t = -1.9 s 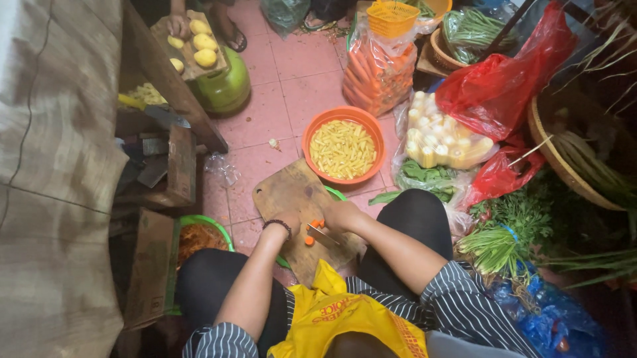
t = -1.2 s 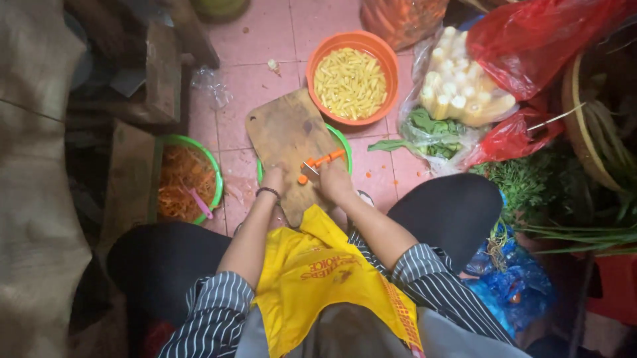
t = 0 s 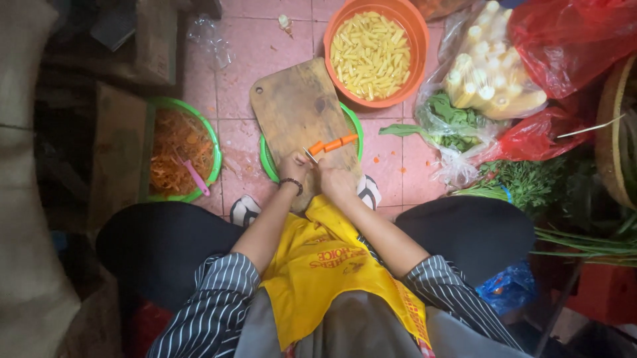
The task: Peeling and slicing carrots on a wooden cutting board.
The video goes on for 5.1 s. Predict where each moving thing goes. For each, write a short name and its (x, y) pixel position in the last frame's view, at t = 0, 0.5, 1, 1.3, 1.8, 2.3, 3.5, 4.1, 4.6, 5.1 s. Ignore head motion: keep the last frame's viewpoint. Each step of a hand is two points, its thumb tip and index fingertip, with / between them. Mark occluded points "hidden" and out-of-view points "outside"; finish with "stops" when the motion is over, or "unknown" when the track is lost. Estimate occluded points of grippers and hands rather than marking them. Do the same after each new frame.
kitchen knife: (312, 158) (312, 158) (312, 158) (313, 162) (314, 158) (320, 160) (311, 167) (315, 161) (311, 173) (355, 147)
left hand: (311, 164)/(308, 162) (312, 163)/(308, 161) (309, 163)/(308, 162) (308, 166)/(307, 165) (313, 168)/(311, 168) (316, 171)/(303, 163) (314, 172)/(264, 160) (312, 172)/(264, 158) (316, 174)/(265, 161) (315, 166)/(303, 153)
right hand: (328, 172)/(326, 167) (326, 176)/(325, 170) (326, 173)/(327, 171) (326, 175)/(326, 172) (322, 172)/(326, 170) (324, 168)/(330, 164) (321, 176)/(322, 167) (324, 168)/(322, 170) (320, 178)/(320, 171) (355, 152)/(364, 149)

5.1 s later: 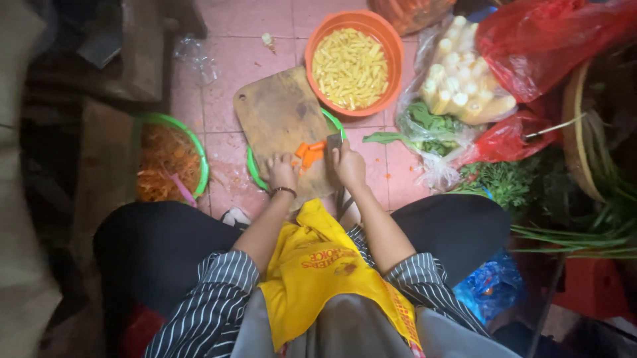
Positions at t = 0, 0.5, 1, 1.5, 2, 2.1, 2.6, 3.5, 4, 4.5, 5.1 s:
kitchen knife: (333, 145) (325, 153) (306, 152) (299, 151) (293, 155) (295, 151) (296, 150) (297, 154) (297, 163) (330, 143) (297, 167)
left hand: (297, 167)/(284, 155) (311, 159)/(300, 145) (283, 160)/(280, 152) (294, 162)/(252, 142) (295, 162)/(245, 150) (295, 160)/(244, 148) (295, 162)/(251, 152) (295, 167)/(254, 156) (296, 168)/(256, 156) (306, 159)/(298, 141) (285, 134)/(289, 126)
right hand: (333, 150)/(342, 146) (325, 161)/(333, 156) (308, 165)/(308, 157) (301, 158)/(308, 156) (299, 157)/(302, 157) (296, 157)/(303, 156) (296, 161)/(303, 156) (298, 165)/(304, 161) (301, 169)/(303, 165) (328, 150)/(335, 149) (301, 171)/(306, 166)

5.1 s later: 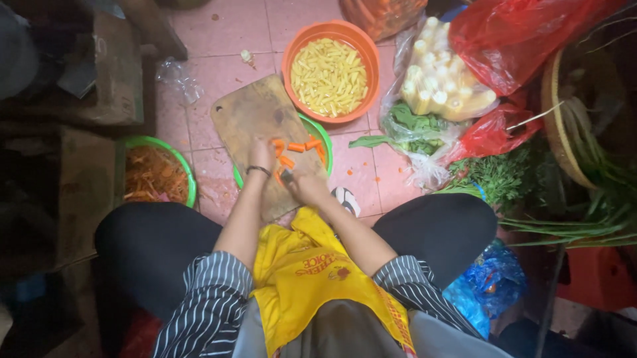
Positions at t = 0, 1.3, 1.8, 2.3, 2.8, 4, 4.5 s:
kitchen knife: (288, 178) (280, 162) (279, 163) (279, 167) (289, 168) (302, 156) (294, 158)
left hand: (274, 147)/(278, 139) (280, 177)/(236, 163) (281, 177)/(239, 161) (281, 174)/(246, 164) (264, 173)/(242, 158) (296, 163)/(289, 161) (296, 166)/(292, 164)
right hand: (292, 182)/(297, 177) (283, 169)/(286, 167) (284, 172)/(285, 167) (289, 174)/(288, 168) (292, 175)/(299, 170) (308, 168)/(311, 165) (303, 168)/(305, 163)

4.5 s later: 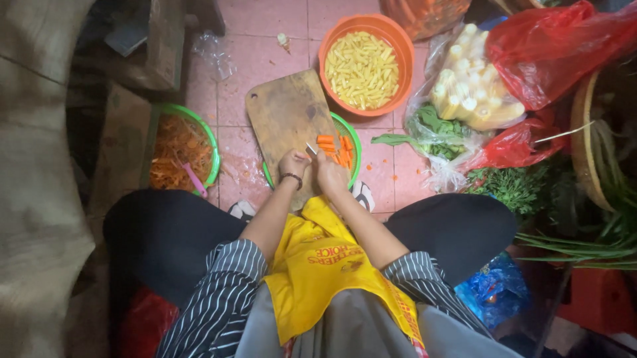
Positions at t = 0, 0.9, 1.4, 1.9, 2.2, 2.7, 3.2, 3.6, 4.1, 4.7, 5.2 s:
kitchen knife: (312, 151) (306, 152) (314, 153) (313, 151) (313, 154) (310, 159) (308, 155) (306, 158) (344, 138) (312, 154) (311, 147)
left hand: (310, 160)/(306, 158) (306, 158)/(303, 157) (307, 163)/(305, 162) (308, 167)/(263, 148) (309, 164)/(263, 147) (308, 166)/(264, 146) (307, 165)/(261, 145) (305, 167)/(262, 148) (321, 160)/(319, 144) (300, 142)/(300, 135) (303, 159)/(268, 135)
right hand: (320, 162)/(321, 158) (316, 161)/(318, 157) (316, 164)/(322, 159) (321, 166)/(322, 161) (322, 166)/(322, 162) (319, 167)/(320, 165) (318, 165)/(319, 163) (314, 168)/(315, 166) (344, 146)/(352, 143) (316, 162)/(323, 158) (319, 159)/(322, 155)

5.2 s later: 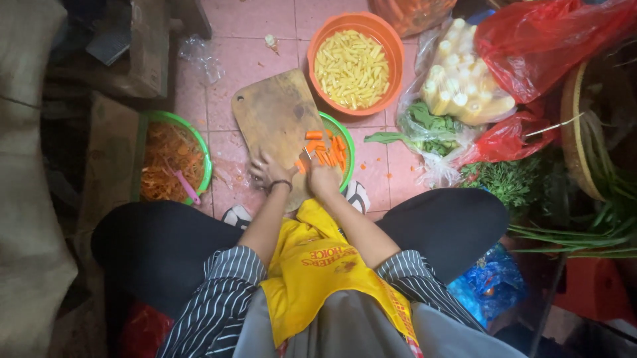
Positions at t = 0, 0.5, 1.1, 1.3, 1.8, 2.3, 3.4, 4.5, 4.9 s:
kitchen knife: (306, 157) (303, 160) (302, 171) (310, 168) (307, 167) (308, 162) (291, 162) (302, 159) (311, 150)
carrot segment: (315, 144) (315, 144) (315, 144) (310, 148) (295, 148) (295, 162) (291, 169) (297, 170) hidden
left hand: (298, 168)/(261, 146) (299, 173)/(252, 154) (284, 148)/(284, 138) (310, 146)/(311, 148) (294, 149)/(294, 145) (292, 165)/(252, 151) (294, 171)/(246, 156) (281, 170)/(251, 162) (258, 166)/(255, 166)
right hand: (314, 169)/(316, 165) (311, 170)/(313, 166) (309, 182)/(313, 177) (315, 182)/(317, 179) (315, 177)/(317, 176) (313, 168)/(317, 168) (302, 171)/(301, 166) (305, 168)/(311, 164) (316, 163)/(317, 157)

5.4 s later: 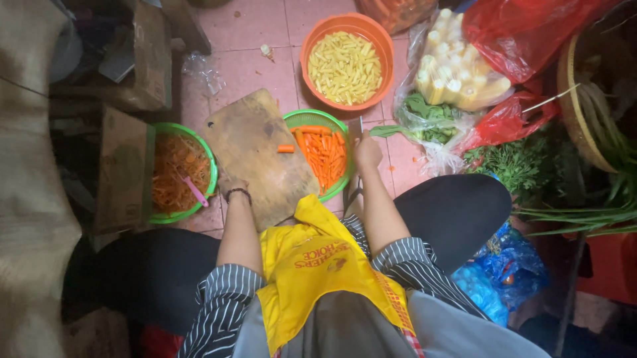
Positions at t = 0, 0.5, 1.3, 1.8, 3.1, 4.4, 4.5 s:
wooden cutting board: (259, 157) (273, 152) (270, 157) stops
kitchen knife: (355, 129) (303, 159) (306, 163) (305, 167) (300, 174) stops
carrot segment: (286, 149) (300, 168) (302, 171) (299, 173) hidden (288, 180) (290, 179)
left hand: (249, 176)/(236, 174) (263, 179)/(245, 175) (300, 182)/(299, 173) (302, 176)/(299, 172) (303, 180)/(301, 180) (303, 186)/(257, 171) (302, 185)/(257, 169)
right hand: (355, 139)/(361, 137) (314, 166)/(313, 162) (309, 177)/(313, 173) (312, 176)/(313, 173) (310, 183)/(311, 181) stops

